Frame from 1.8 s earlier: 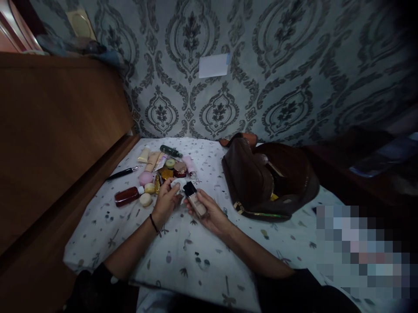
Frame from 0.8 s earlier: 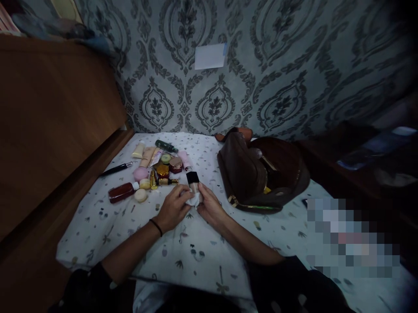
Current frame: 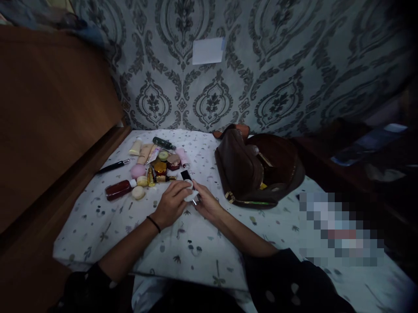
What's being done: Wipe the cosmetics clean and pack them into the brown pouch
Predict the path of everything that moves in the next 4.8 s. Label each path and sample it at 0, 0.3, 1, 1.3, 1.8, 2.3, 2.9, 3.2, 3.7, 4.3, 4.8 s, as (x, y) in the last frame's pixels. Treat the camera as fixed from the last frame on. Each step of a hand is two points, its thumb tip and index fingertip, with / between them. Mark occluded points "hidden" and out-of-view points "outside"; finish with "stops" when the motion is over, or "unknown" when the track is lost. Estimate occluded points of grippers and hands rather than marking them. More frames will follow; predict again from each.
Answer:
beige foundation bottle with black cap: (189, 184) (189, 183) (191, 191) (191, 188) (194, 186) (191, 192) (190, 193) (189, 194) (190, 192) (190, 192) (198, 186)
white wipe: (191, 193) (191, 192) (182, 188) (187, 194) (197, 205) (178, 185) (172, 182) (172, 181) (170, 182) (179, 187) (201, 206)
left hand: (186, 195)/(194, 194) (187, 198)/(196, 199) (179, 191)/(186, 189) (184, 197)/(192, 197) (192, 210)/(201, 212) (176, 187)/(182, 180) (178, 183)/(175, 178) (179, 184)/(176, 176) (176, 181)/(177, 176) (182, 188)/(186, 184) (194, 209)/(209, 210)
right hand: (192, 180)/(187, 184) (193, 179)/(189, 185) (190, 182)/(187, 187) (191, 182)/(188, 188) (196, 176)/(192, 183) (190, 181)/(187, 185) (190, 182)/(187, 187) (189, 183)/(186, 188) (190, 181)/(187, 186) (189, 180)/(187, 184) (198, 173)/(193, 178)

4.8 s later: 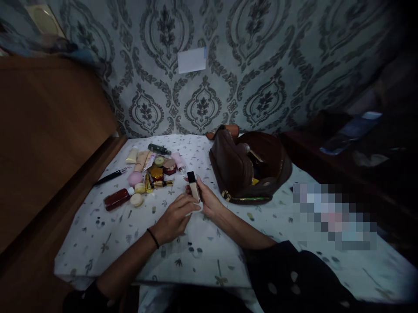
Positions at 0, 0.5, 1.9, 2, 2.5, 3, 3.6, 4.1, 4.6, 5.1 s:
beige foundation bottle with black cap: (194, 188) (190, 192) (195, 192) (195, 190) (193, 192) (189, 199) (191, 200) (190, 204) (189, 204) (189, 196)
white wipe: (197, 207) (173, 181) (182, 196) (189, 202) (177, 191) (176, 202) (177, 203) (176, 193) (168, 188) (170, 188)
left hand: (191, 211)/(204, 210) (177, 181)/(179, 177) (185, 197)/(189, 194) (190, 205)/(196, 203) (180, 193)/(180, 186) (183, 188)/(179, 188) (186, 192)/(183, 190) (179, 193)/(177, 186) (174, 186)/(171, 182) (177, 189)/(171, 182)
right hand: (193, 176)/(189, 181) (188, 182)/(186, 186) (192, 180)/(192, 187) (194, 179)/(195, 186) (192, 184)/(192, 186) (183, 199)/(182, 195) (185, 199)/(184, 191) (183, 197)/(186, 192) (186, 203)/(183, 195) (188, 191)/(184, 189)

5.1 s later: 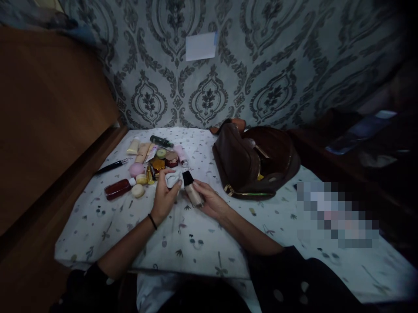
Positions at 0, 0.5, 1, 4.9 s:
white wipe: (173, 180) (192, 197) (181, 189) hidden
left hand: (181, 181)/(175, 173) (190, 200)/(198, 194) (186, 189)/(185, 184) unknown
right hand: (191, 183)/(187, 181) (197, 175)/(195, 179) (194, 189)/(193, 181) unknown

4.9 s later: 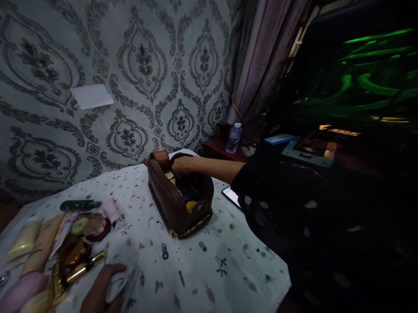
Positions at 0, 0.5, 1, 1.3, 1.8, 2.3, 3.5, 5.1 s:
white wipe: hidden (120, 281) (115, 284) (110, 283) (111, 281) (88, 287) hidden (103, 284)
pink lip gloss tube: hidden hidden hidden hidden hidden hidden (89, 224) (118, 251)

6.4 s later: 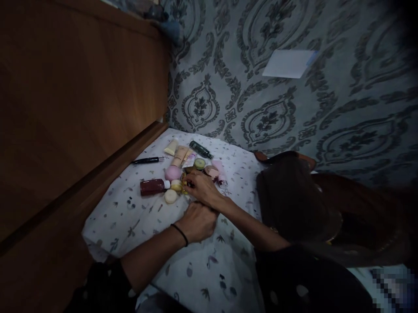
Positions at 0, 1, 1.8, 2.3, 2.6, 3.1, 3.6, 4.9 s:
white wipe: hidden hidden (223, 208) (239, 218) (221, 211) (247, 228) (233, 226) (218, 220)
dark red bottle with white cap: (154, 186) (178, 183) (238, 222) (245, 228) (242, 224) (250, 227) (245, 224) (243, 228)
left hand: (211, 220)/(214, 215) (210, 216)/(218, 210) (224, 211)/(229, 204) (239, 220)/(250, 218) (221, 214)/(231, 212) (240, 230)/(259, 228) (226, 233)/(234, 240) (210, 224)/(223, 228)
right hand: (184, 186)/(184, 185) (183, 192)/(184, 178) (250, 225)/(246, 213) (255, 227)/(251, 217) (256, 225)/(251, 215) (259, 225)/(253, 215) (260, 221)/(253, 212) (258, 231)/(253, 220)

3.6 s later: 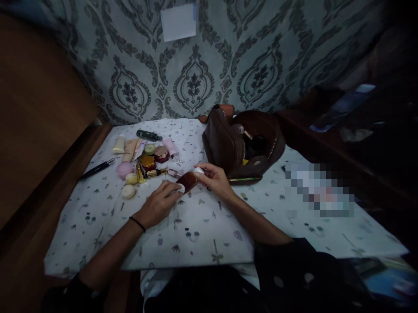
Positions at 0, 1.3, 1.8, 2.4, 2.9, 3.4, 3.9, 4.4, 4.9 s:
white wipe: (180, 188) (169, 189) (173, 185) (168, 201) (184, 191) (174, 202) (181, 207) (182, 190) (173, 215)
dark red bottle with white cap: (189, 181) (184, 185) (183, 188) (184, 194) (188, 188) (187, 194) stops
left hand: (176, 196)/(185, 197) (165, 196)/(174, 193) (169, 191)/(180, 185) (167, 203)/(175, 199) (178, 202)/(190, 198) (168, 209)/(181, 199) (173, 210)/(187, 209) (179, 192)/(190, 186) (164, 218)/(180, 214)
right hand: (194, 173)/(194, 169) (192, 182)/(190, 175) (191, 185)/(189, 179) (192, 183)/(190, 177) stops

